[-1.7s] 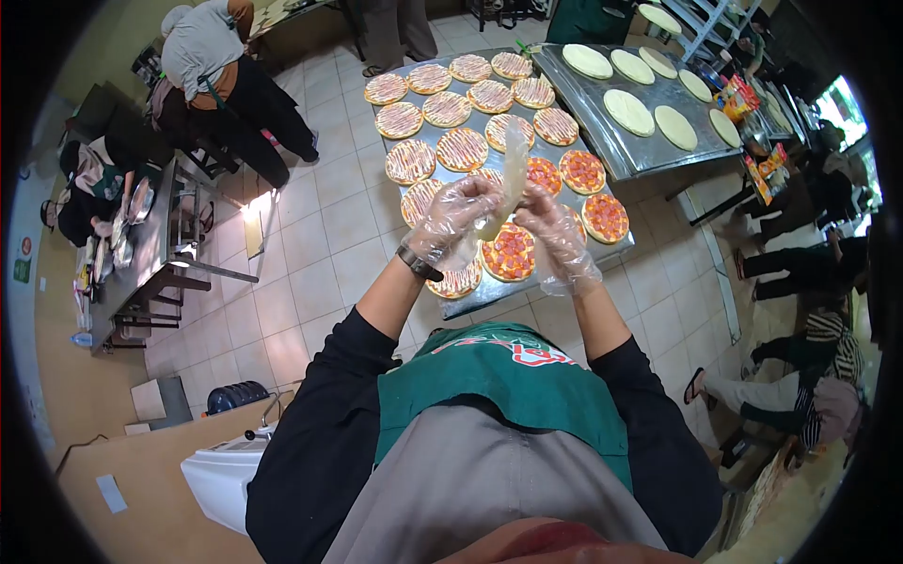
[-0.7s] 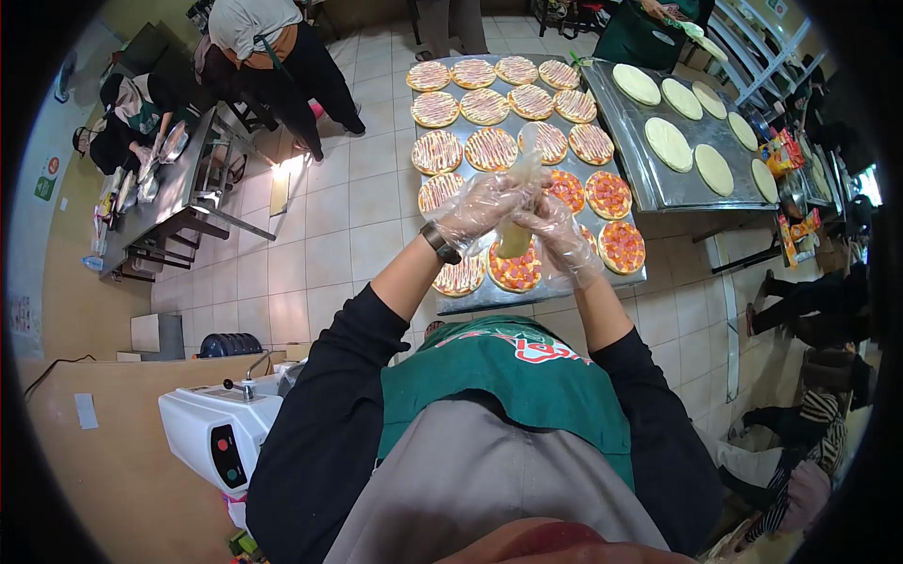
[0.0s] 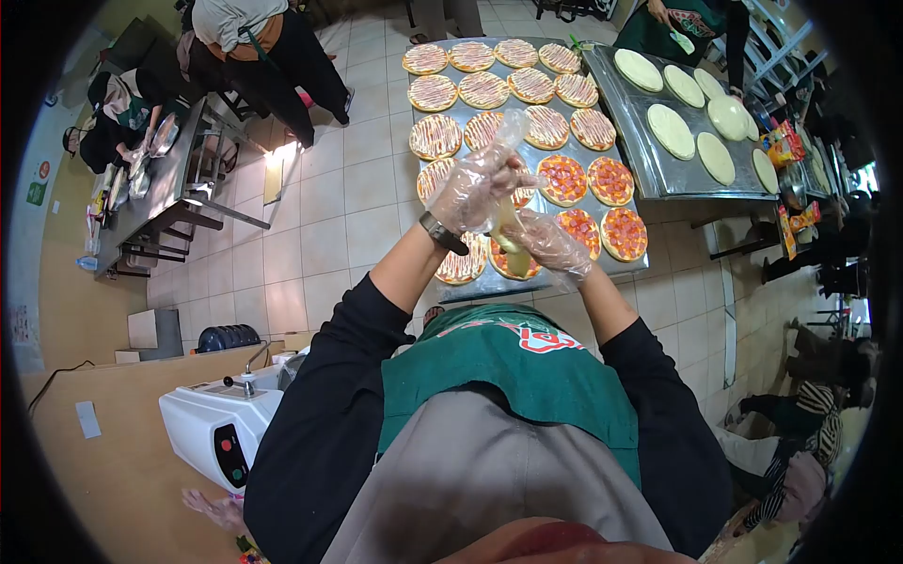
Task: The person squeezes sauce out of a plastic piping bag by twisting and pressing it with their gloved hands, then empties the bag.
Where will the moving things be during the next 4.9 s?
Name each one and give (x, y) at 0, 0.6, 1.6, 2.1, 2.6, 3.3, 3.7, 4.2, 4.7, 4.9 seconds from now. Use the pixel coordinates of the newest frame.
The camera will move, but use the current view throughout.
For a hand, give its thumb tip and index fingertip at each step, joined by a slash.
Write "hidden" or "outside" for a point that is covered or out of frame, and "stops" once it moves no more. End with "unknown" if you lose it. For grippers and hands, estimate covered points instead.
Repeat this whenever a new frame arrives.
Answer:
clear plastic piping bag of sauce: (506, 209) (506, 210) (524, 159) (527, 149) (478, 166) (480, 170) (485, 174) (490, 187) (498, 188) (504, 182)
left hand: (504, 146)/(516, 162) (501, 150)/(511, 163) (524, 124)/(534, 134) (524, 118)/(536, 128) (477, 153)/(485, 154) (477, 158)/(485, 161) (483, 166)/(490, 168) (490, 170)/(498, 174) (499, 172)/(505, 174) (504, 171)/(509, 173)
right hand: (506, 232)/(501, 229) (503, 229)/(498, 233) (513, 183)/(512, 191) (519, 180)/(520, 190) (476, 200)/(471, 200) (481, 209)/(478, 211) (479, 220)/(481, 225) (490, 228)/(485, 225) (493, 224)/(484, 214) (495, 221)/(488, 214)

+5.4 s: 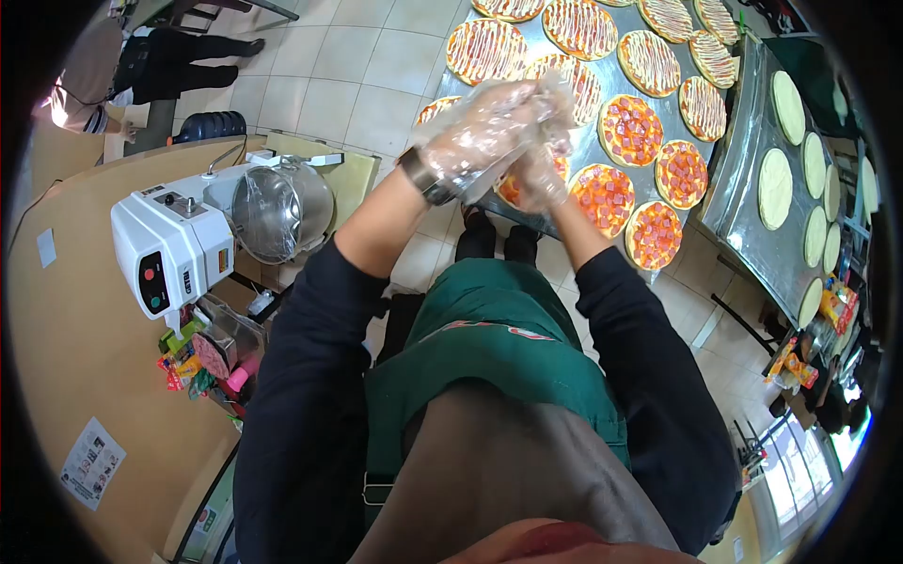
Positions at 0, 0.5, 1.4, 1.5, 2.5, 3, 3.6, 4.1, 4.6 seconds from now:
clear plastic piping bag of sauce: (553, 110) (547, 125) (571, 133) (581, 127) (605, 130) (605, 144) (612, 135) (620, 144) (629, 180)
left hand: (554, 112)/(564, 119) (555, 121)/(565, 130) (584, 130)/(589, 145) (586, 127)/(590, 143) (615, 140)/(609, 144) (613, 149)/(613, 158) (627, 138)/(626, 155) (657, 67)/(660, 97) (654, 79)/(659, 108)
right hand: (500, 162)/(494, 146) (503, 168)/(500, 145) (513, 179)/(509, 156) (528, 161)/(529, 137) (542, 167)/(546, 144) (544, 178)/(551, 150) (560, 168)/(556, 157) (609, 174)/(591, 185) (618, 207)/(599, 211)

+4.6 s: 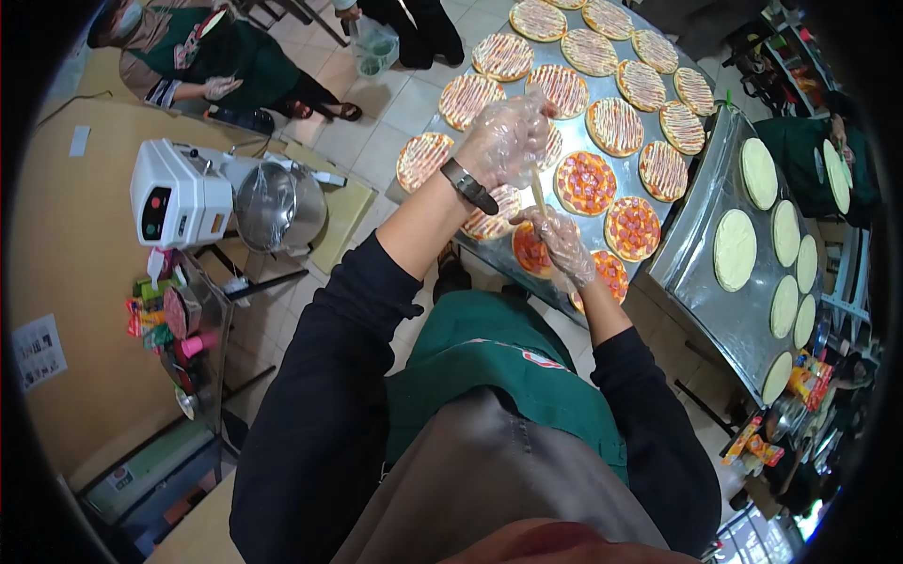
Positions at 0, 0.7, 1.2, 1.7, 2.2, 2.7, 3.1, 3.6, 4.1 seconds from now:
clear plastic piping bag of sauce: (536, 183) (561, 160) (560, 172) (564, 186) (569, 200) (576, 210) (574, 219) (585, 226) (596, 230)
left hand: (539, 91)/(550, 115) (576, 121)/(582, 140) (577, 141)/(583, 159) (580, 156)/(582, 173) (584, 173)/(591, 186) (594, 185)/(598, 202) (598, 194)/(602, 210) (608, 200)/(611, 214) (615, 213)/(618, 227)
right hand: (535, 216)/(523, 225) (533, 184)/(531, 186) (539, 185)/(542, 171) (527, 208)/(529, 198) (532, 212)/(533, 200) (541, 217)/(542, 201) (534, 224)/(535, 207) (541, 225)/(539, 211) (548, 234)/(549, 218)

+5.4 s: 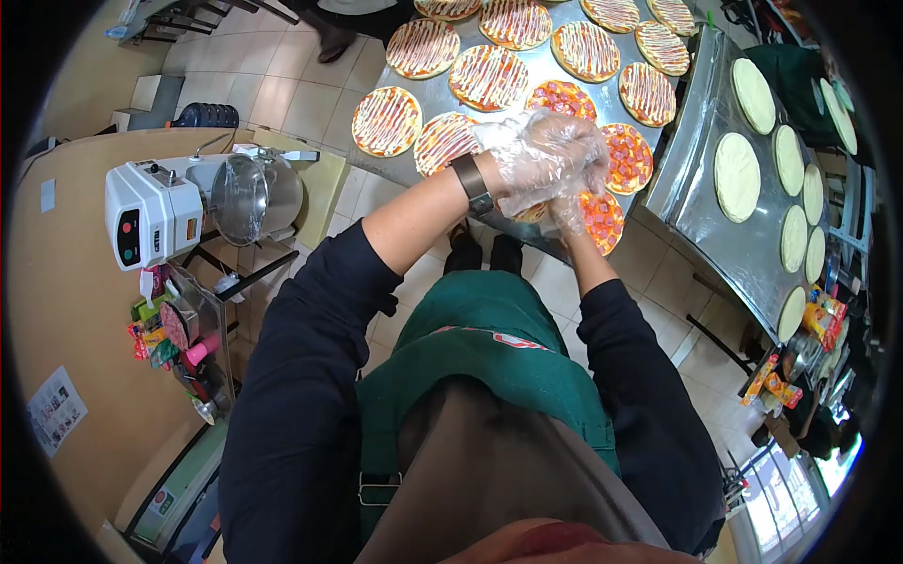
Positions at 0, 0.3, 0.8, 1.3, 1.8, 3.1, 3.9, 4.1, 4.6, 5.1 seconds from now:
clear plastic piping bag of sauce: (581, 172) (536, 161) (500, 183) (353, 232) (306, 281) (225, 320) (178, 226) (166, 181) (185, 100) (209, 18)
left hand: (600, 150)/(602, 166) (549, 149)/(557, 154) (466, 151)/(483, 167) (303, 183)/(338, 192) (300, 242)/(322, 246) (212, 332)/(219, 322) (164, 229)/(164, 223) (150, 185)/(151, 181) (171, 95)/(170, 89) (194, 10)/outside
right hand: (550, 170)/(545, 156) (521, 176)/(515, 169) (504, 171)/(500, 180) (543, 230)/(546, 223) (502, 261)/(509, 235) (249, 327)/(242, 316) (192, 219)/(190, 213) (183, 177)/(181, 174) (201, 105)/(204, 99) (223, 29)/(232, 22)

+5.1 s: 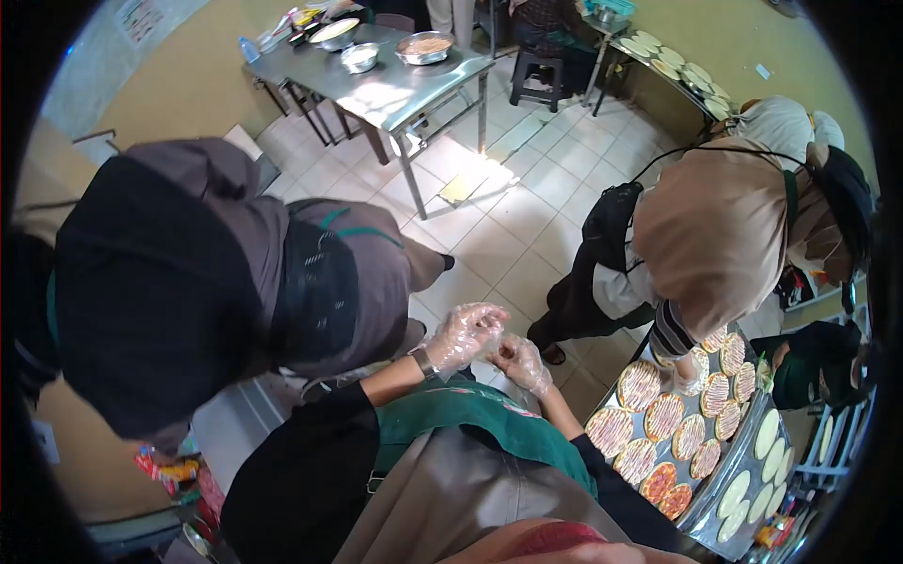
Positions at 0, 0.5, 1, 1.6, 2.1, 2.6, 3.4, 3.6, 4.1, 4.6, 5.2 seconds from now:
clear plastic piping bag of sauce: (492, 343) (465, 201) (496, 93) (549, 51) (569, 26) (591, 21) (621, 21) (626, 19) (607, 9) outside outside
left hand: (493, 329)/(503, 315) (460, 194)/(458, 184) (499, 84)/(498, 77) (553, 48)/(554, 46) (570, 24)/(569, 22) (592, 19)/(592, 18) (622, 18)/(625, 19) (626, 17)/(630, 18) (606, 3)/(606, 4) outside outside
right hand: (491, 357)/(502, 354) (477, 209)/(475, 207) (498, 108)/(498, 104) (550, 55)/(553, 56) (573, 29)/(572, 27) (594, 24)/(594, 24) (621, 23)/(623, 24) (627, 22)/(628, 23) (607, 14)/(605, 12) (563, 7)/(557, 6) outside

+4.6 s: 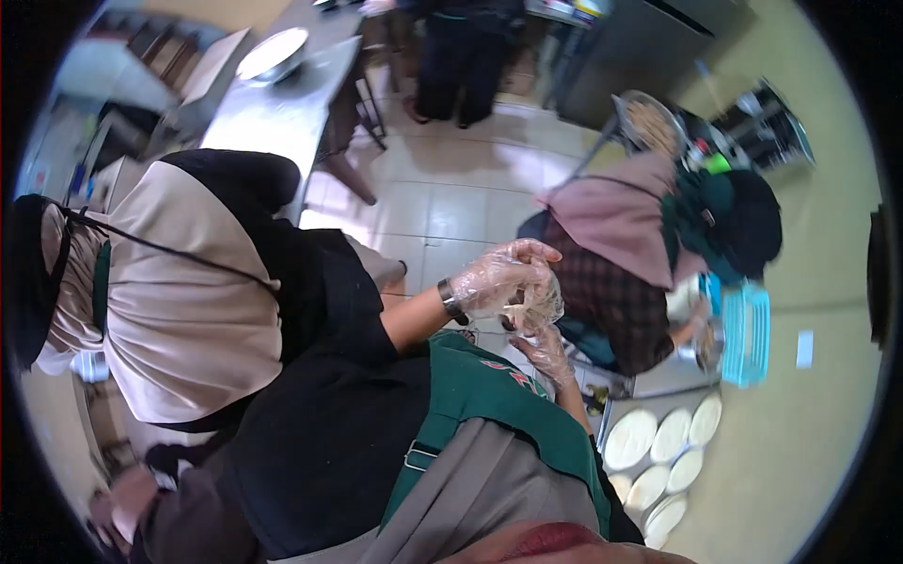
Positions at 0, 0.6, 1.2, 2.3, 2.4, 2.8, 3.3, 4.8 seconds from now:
clear plastic piping bag of sauce: (538, 302) (433, 136) (441, 32) (582, 20) (590, 20) (621, 30) (640, 46) (460, 279)
left hand: (546, 277)/(557, 260) (401, 115)/(405, 105) (402, 12)/(408, 11) (593, 34)/(594, 39) (600, 35)/(602, 39) (626, 41)/(626, 46) (638, 56)/(638, 60) (433, 275)/(427, 279)
right hand: (511, 343)/(519, 321) (471, 221)/(475, 196) (445, 59)/(447, 57) (695, 111)/(703, 111) (713, 142)/(719, 146) (718, 165)/(719, 169) (717, 165)/(721, 171) (373, 264)/(365, 299)

